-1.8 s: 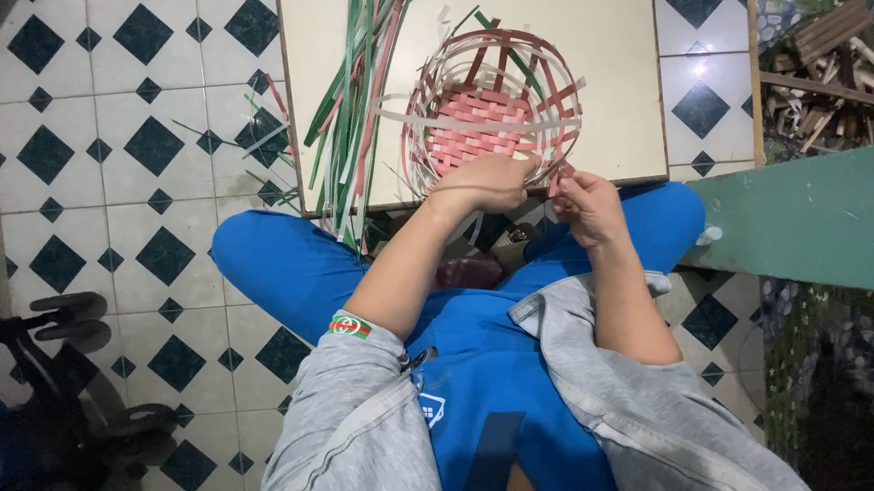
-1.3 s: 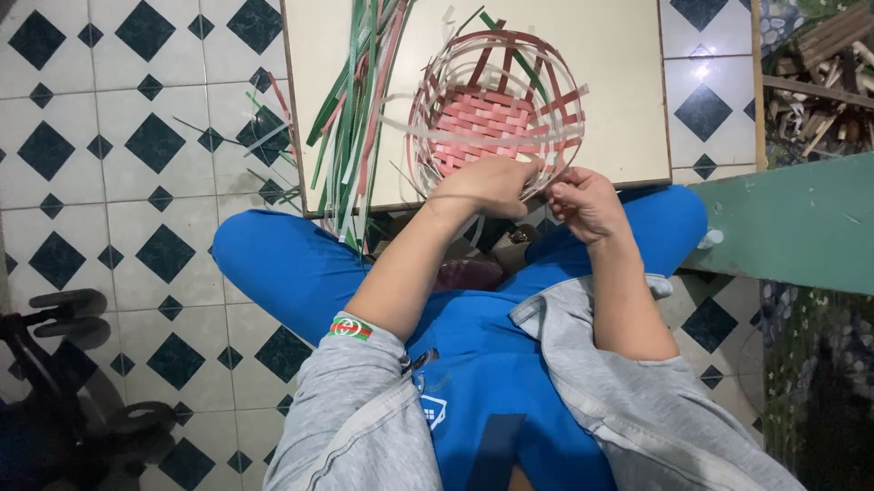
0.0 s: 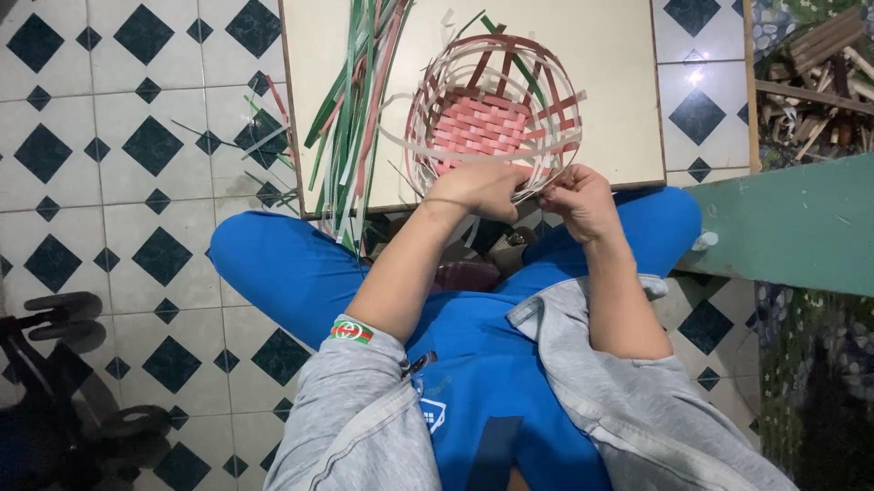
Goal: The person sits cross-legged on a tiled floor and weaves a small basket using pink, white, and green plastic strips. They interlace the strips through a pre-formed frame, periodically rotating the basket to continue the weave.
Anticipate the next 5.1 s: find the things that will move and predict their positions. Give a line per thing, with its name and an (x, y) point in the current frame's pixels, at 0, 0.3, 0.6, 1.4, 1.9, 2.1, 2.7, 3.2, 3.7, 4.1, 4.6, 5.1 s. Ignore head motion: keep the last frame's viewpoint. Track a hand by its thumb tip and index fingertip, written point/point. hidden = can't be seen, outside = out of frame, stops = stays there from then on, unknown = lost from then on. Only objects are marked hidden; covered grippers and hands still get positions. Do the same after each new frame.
pink and white woven basket: (492, 120) (493, 117) (491, 117) (490, 117) (491, 118) (486, 125) (475, 117) (491, 100) (484, 116) (462, 109) (473, 112) (471, 110)
left hand: (511, 220)/(518, 202) (508, 218)/(518, 199) (507, 218)/(518, 197) (510, 219)/(523, 192) (513, 222)/(522, 194) (521, 237)/(531, 158) (441, 199)/(465, 189) (392, 133)/(427, 112) (518, 226)/(527, 205) (476, 193)/(475, 194) (496, 216)/(514, 166) (484, 209)/(511, 178)
right hand: (541, 192)/(559, 184) (534, 184)/(553, 178) (534, 183)/(550, 178) (542, 187)/(548, 182) (547, 175)/(551, 178) (555, 185)/(562, 184) (483, 0)/outside (573, 36)/(577, 40) (570, 181)/(567, 180) (597, 182)/(596, 172) (543, 165)/(549, 152) (540, 174)/(550, 171)

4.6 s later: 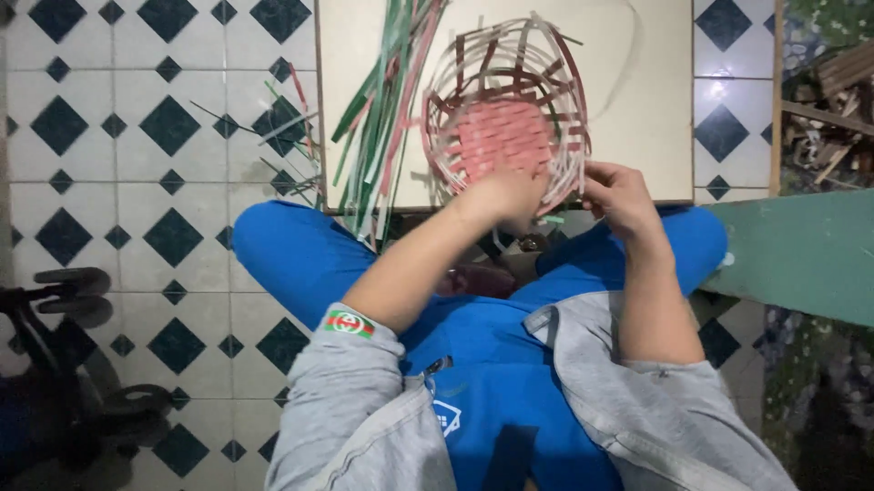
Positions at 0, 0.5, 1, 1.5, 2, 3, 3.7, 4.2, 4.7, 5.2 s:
left hand: (520, 226)/(541, 177) (511, 219)/(540, 189) (506, 218)/(546, 182) (509, 220)/(538, 197) (510, 213)/(540, 192) (505, 212)/(540, 197) (514, 212)/(546, 189) (512, 216)/(535, 203) (519, 213)/(538, 207) (513, 219)/(535, 203)
right hand: (573, 179)/(579, 165) (568, 187)/(577, 184) (575, 167)/(582, 172) (567, 183)/(573, 174) (595, 168)/(612, 157) (621, 164)/(640, 177) (592, 173)/(610, 156) (592, 185)/(598, 166) (577, 197)/(582, 197) (543, 209)/(556, 204)

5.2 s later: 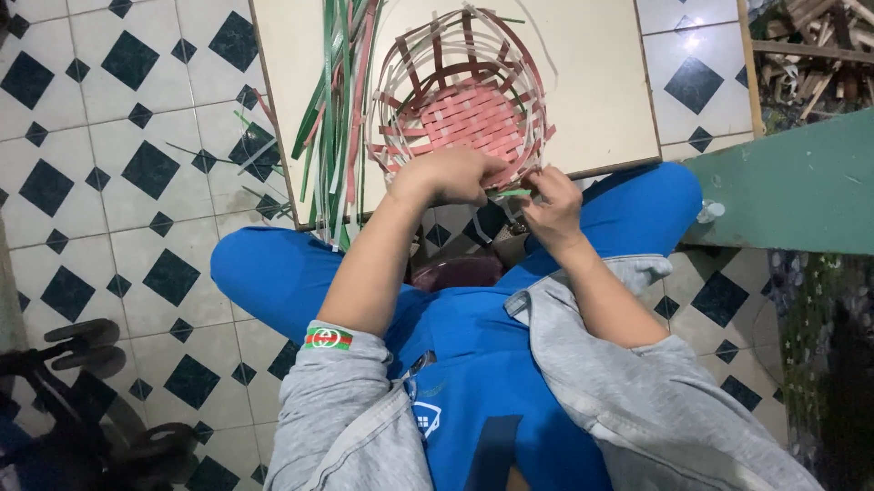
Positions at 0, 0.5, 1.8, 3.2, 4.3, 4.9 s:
left hand: (481, 207)/(502, 188) (480, 193)/(482, 192) (467, 180)/(469, 180) (514, 177)/(501, 158) (498, 171)/(495, 170) (487, 172)/(487, 171)
right hand: (509, 192)/(523, 185) (502, 192)/(503, 193) (500, 166)/(515, 159) (521, 157)/(524, 154) (510, 155)/(522, 148) (519, 171)/(516, 160)

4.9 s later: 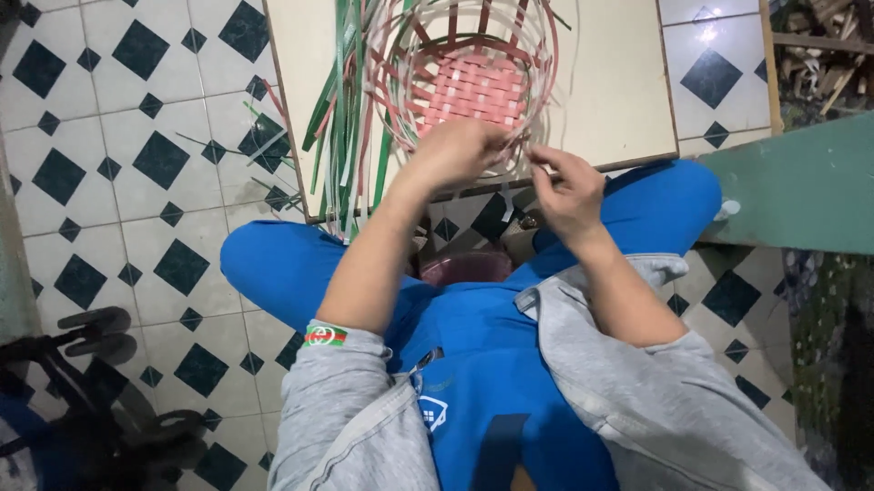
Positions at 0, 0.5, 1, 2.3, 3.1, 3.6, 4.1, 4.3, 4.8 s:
left hand: (499, 164)/(499, 163) (493, 168)/(494, 167) (502, 170)/(501, 164) (507, 154)/(519, 148) (507, 181)/(530, 112) (513, 110)/(516, 87) (506, 140)/(516, 123) (507, 144)/(517, 142) (496, 145)/(509, 149)
right hand: (532, 163)/(530, 152) (493, 183)/(495, 182) (497, 184)/(504, 181) (498, 162)/(503, 173) (580, 144)/(584, 136) (559, 104)/(582, 70) (548, 85)/(549, 60) (550, 76)/(564, 47) (549, 90)/(558, 50)

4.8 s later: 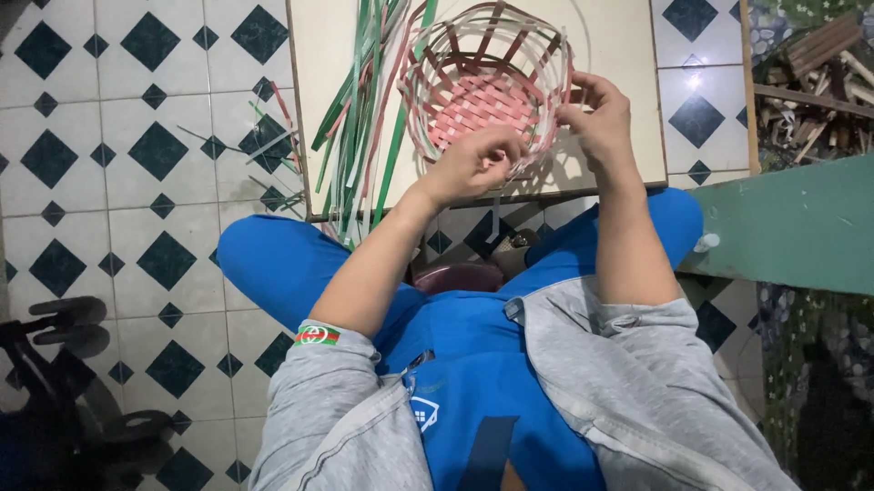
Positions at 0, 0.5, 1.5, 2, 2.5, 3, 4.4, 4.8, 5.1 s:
pink and white woven basket: (486, 93) (481, 95) (470, 96) (469, 101) (466, 104) (466, 106) (500, 117) (500, 118) (523, 116)
left hand: (504, 157)/(516, 161) (490, 151)/(494, 170) (506, 157)/(496, 183) (506, 170)/(503, 176) (503, 173)/(506, 172) (504, 170)/(509, 172) (412, 176)/(405, 155) (443, 78)/(409, 35) (434, 128)/(422, 90)
right hand: (554, 110)/(565, 74) (542, 113)/(555, 86) (530, 114)/(543, 83) (534, 122)/(544, 86) (537, 123)/(544, 85) (533, 125)/(542, 88) (582, 116)/(591, 84) (537, 211)/(584, 175) (576, 149)/(638, 121)

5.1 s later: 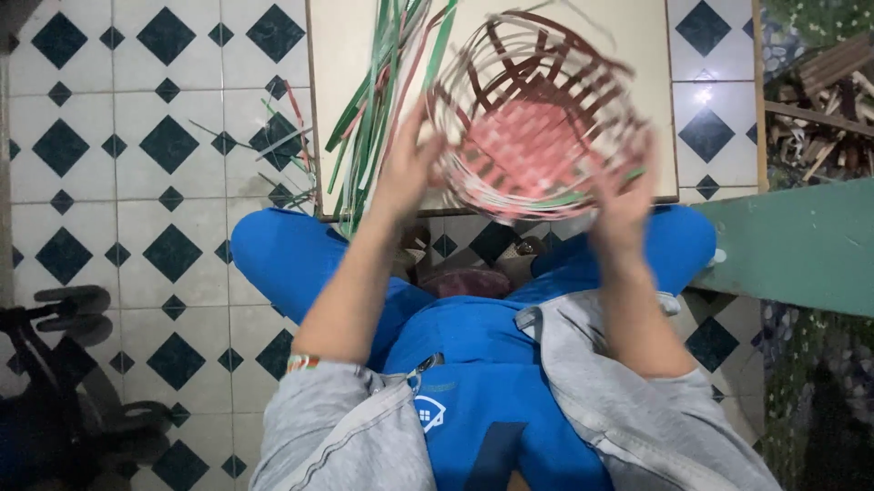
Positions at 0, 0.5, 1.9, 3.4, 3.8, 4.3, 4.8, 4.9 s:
pink and white woven basket: (535, 120) (538, 134) (531, 146) (522, 139) (518, 133) (521, 135) (524, 125) (527, 134)
left hand: (446, 129)/(435, 90) (436, 174)/(427, 151) (502, 106)/(489, 44) (546, 147)/(562, 143) (514, 172)/(535, 149) (525, 172)/(540, 151) (534, 167)/(532, 133) (529, 158)/(537, 139)
right hand: (588, 155)/(650, 129) (605, 96)/(604, 78) (608, 156)/(626, 112) (581, 80)/(585, 72) (607, 98)/(601, 88) (633, 96)/(632, 82) (565, 149)/(560, 145) (567, 158)/(571, 152)

